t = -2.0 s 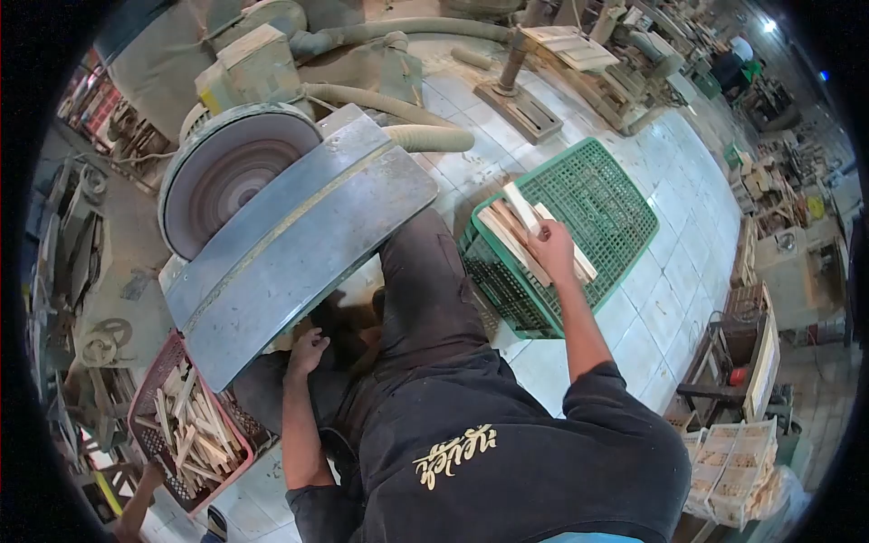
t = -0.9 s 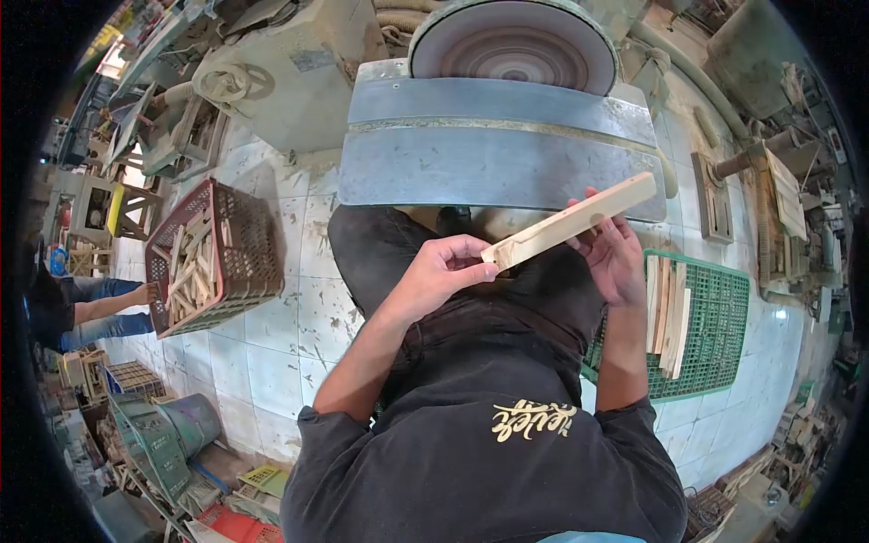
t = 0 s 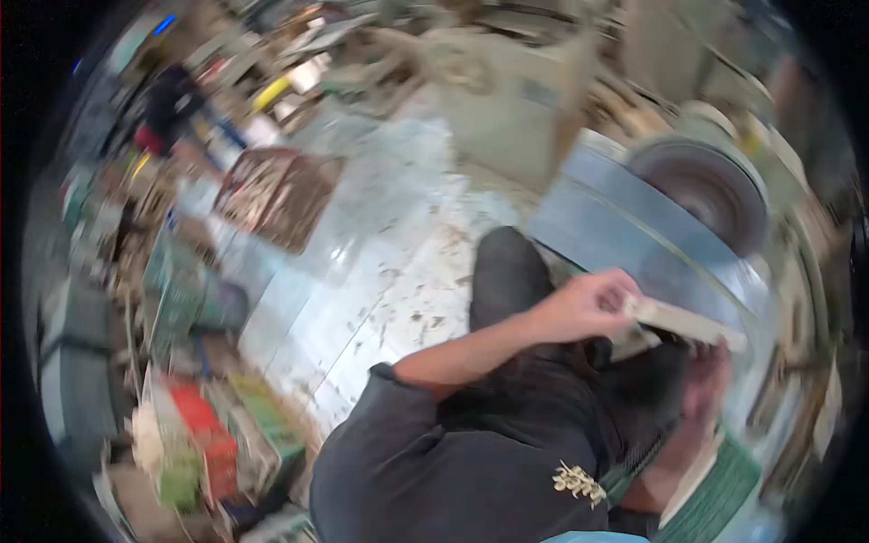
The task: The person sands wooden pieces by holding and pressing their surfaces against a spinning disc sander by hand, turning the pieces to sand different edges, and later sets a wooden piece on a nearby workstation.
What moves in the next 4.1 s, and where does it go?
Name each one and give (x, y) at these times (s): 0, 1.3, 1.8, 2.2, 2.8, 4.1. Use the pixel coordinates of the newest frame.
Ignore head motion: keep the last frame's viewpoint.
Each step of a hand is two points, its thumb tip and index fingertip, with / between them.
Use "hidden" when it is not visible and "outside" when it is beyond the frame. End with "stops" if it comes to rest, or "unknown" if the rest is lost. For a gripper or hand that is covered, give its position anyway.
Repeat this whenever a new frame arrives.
pale wooden strip: (683, 323) (661, 257) (662, 248) stops
left hand: (628, 323)/(634, 298) (668, 221)/(672, 201) stops
right hand: (725, 342)/(719, 325) (658, 238)/(683, 219) (657, 233)/(683, 215) (660, 234)/(684, 217) (660, 230)/(681, 218) (655, 238)/(679, 221)

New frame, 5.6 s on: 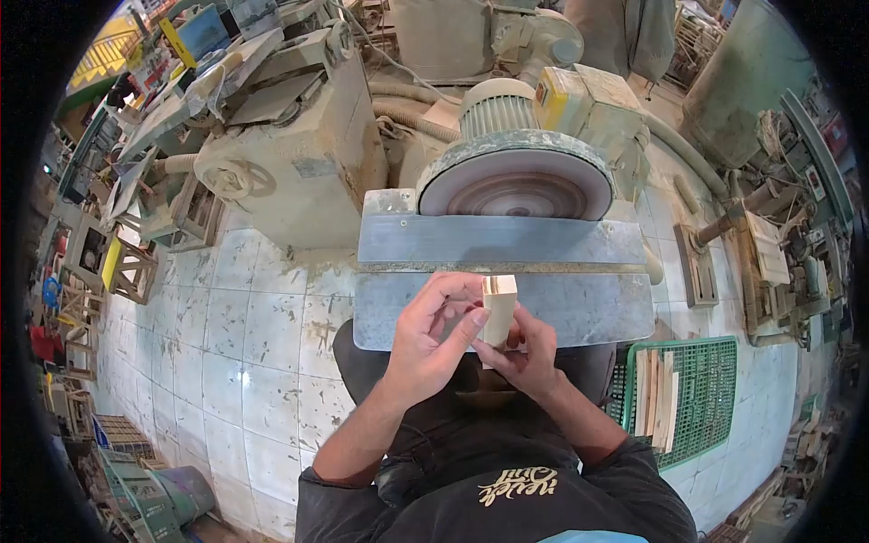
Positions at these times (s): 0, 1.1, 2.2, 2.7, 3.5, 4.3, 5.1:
pale wooden strip: (497, 315) (554, 250) (555, 252) (551, 255) (539, 264) (507, 236) (508, 219)
left hand: (481, 315)/(482, 281) (491, 296)/(488, 271) (493, 297)/(491, 274) (493, 298)/(490, 274) (480, 281)/(473, 260) (439, 240)/(428, 232) (445, 224)/(438, 219)
right hand: (475, 344)/(500, 298) (542, 251)/(538, 231) (540, 247)/(542, 237) (536, 253)/(538, 234) (530, 258)/(528, 244) (569, 254)/(575, 238) (578, 231)/(581, 227)

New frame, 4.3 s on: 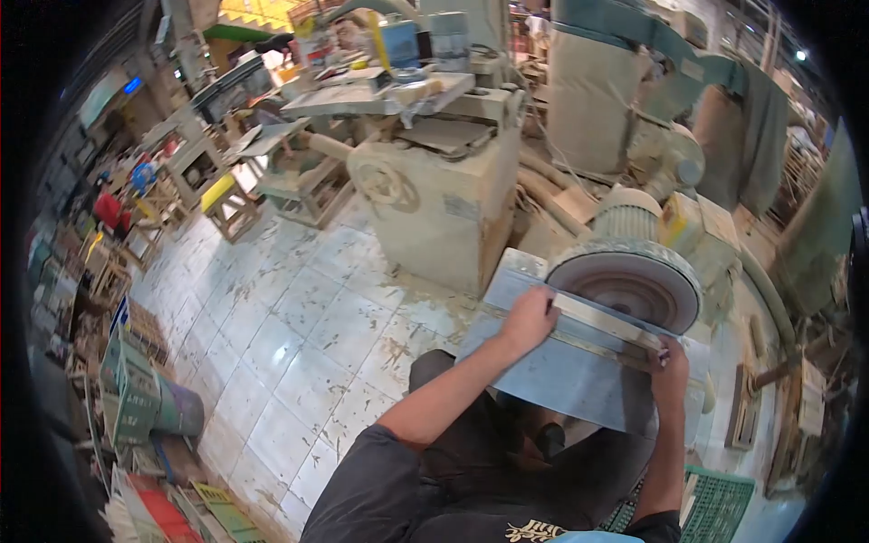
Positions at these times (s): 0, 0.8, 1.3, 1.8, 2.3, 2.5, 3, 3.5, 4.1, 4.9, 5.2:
pale wooden strip: (608, 324) (613, 311) (599, 305) (564, 293) (539, 310) (547, 334) (568, 377) (566, 385) (567, 360) (544, 326) (540, 322)
left hand: (556, 309)/(549, 300) (565, 298)/(560, 292) (548, 291)/(541, 285) (510, 277)/(507, 272) (474, 293)/(466, 272) (474, 324)/(467, 299) (495, 377)/(495, 349) (542, 404)/(550, 381) (550, 380)/(558, 353) (552, 337)/(563, 314) (551, 332)/(559, 307)
right hand: (650, 355)/(658, 343) (662, 338)/(665, 335) (648, 330)/(651, 331) (617, 318)/(619, 320) (609, 338)/(614, 326) (618, 364)/(628, 345) (642, 397)/(662, 372) (612, 386)/(628, 360) (600, 369)/(623, 336) (579, 347)/(594, 320) (572, 337)/(586, 311)

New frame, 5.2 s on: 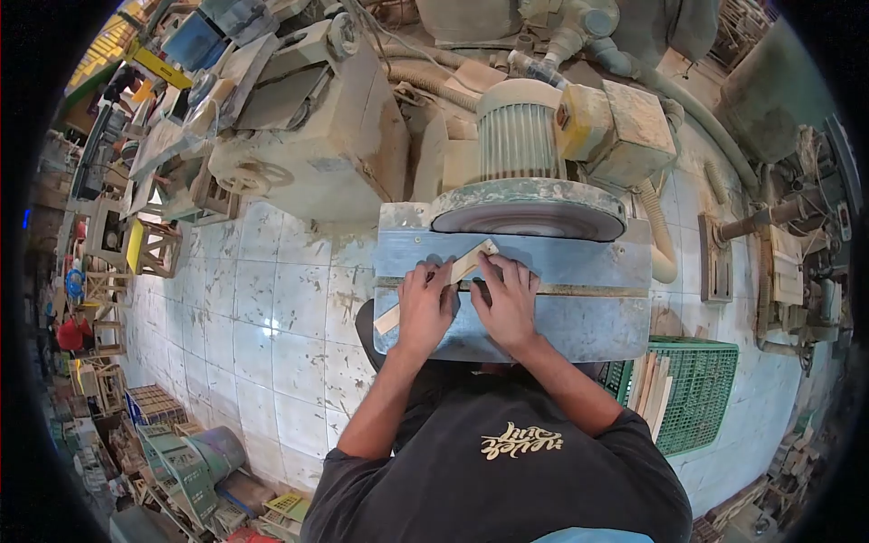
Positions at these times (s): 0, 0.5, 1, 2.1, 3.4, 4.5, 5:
pale wooden strip: (434, 285) (421, 283) (425, 281) (405, 278) (499, 287) stops
left hand: (450, 290)/(451, 261) (437, 285)/(436, 257) (441, 283)/(441, 258) (420, 277)/(421, 254) (463, 291)/(452, 260) (469, 284)/(455, 250) (469, 282)/(454, 249)
right hand: (474, 289)/(483, 257) (466, 287)/(469, 257) (471, 281)/(472, 257) (456, 281)/(452, 254) (479, 282)/(477, 254) (479, 275)/(479, 247) (479, 273)/(478, 247)

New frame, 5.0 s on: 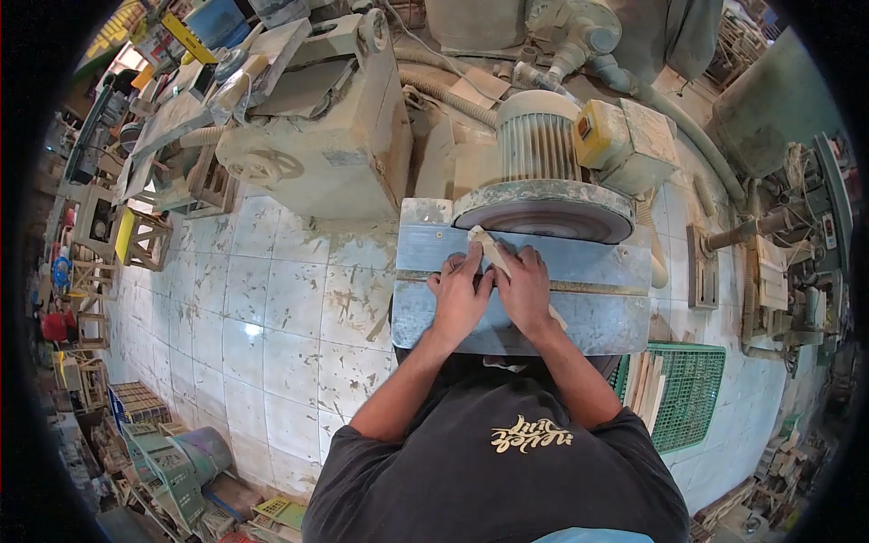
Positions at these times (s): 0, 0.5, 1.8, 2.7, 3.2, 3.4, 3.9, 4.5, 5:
pale wooden strip: (516, 277) (513, 282) (499, 337) (426, 279) (425, 275) (424, 274) (509, 285) (506, 299) (509, 297)
left hand: (490, 276)/(477, 245) (489, 278)/(477, 249) (512, 410)/(496, 409) (425, 296)/(421, 270) (421, 290)/(420, 267) (420, 289)/(419, 267) (471, 323)/(472, 301) (480, 329)/(474, 305) (500, 341)/(502, 297)
right hand: (498, 269)/(499, 244) (497, 274)/(500, 247) (519, 311)/(509, 314) (476, 276)/(477, 245) (473, 277)/(473, 247) (472, 276)/(472, 246) (487, 279)/(491, 248) (493, 285)/(499, 256) (514, 283)/(526, 260)

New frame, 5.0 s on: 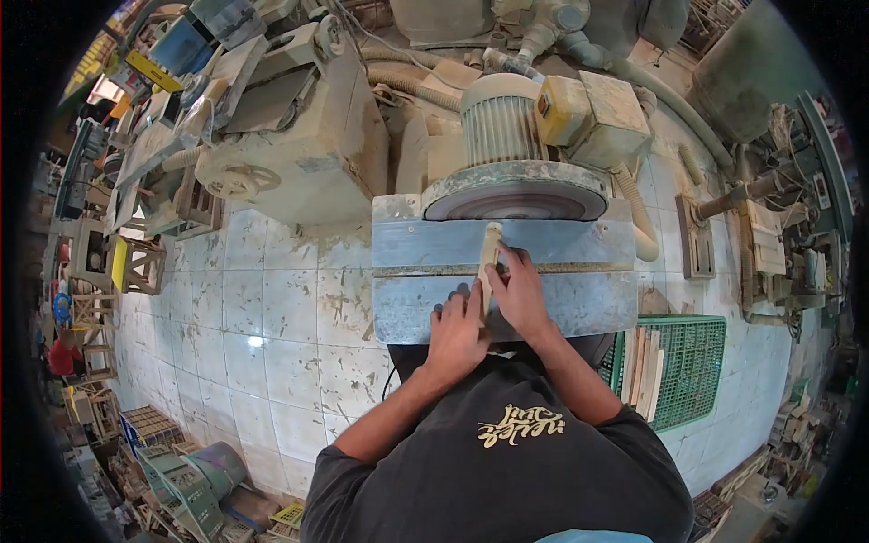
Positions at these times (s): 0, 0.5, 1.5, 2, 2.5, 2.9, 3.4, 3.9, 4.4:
pale wooden strip: (485, 284) (444, 241) (484, 277) (462, 269) (453, 271) (493, 276) (514, 282) (547, 254) (544, 263)
left hand: (480, 329)/(478, 285) (412, 263)/(412, 241) (482, 317)/(470, 305) (449, 301)/(444, 287) (440, 297)/(439, 282) (492, 318)/(480, 307) (486, 275)/(497, 244) (496, 274)/(508, 240) (501, 276)/(506, 242)
right hand: (488, 270)/(499, 245) (486, 263)/(492, 237) (498, 263)/(503, 240) (500, 262)/(505, 240) (490, 260)/(494, 241) (485, 261)/(506, 242) (500, 261)/(510, 234) (529, 251)/(532, 230) (523, 254)/(533, 244)

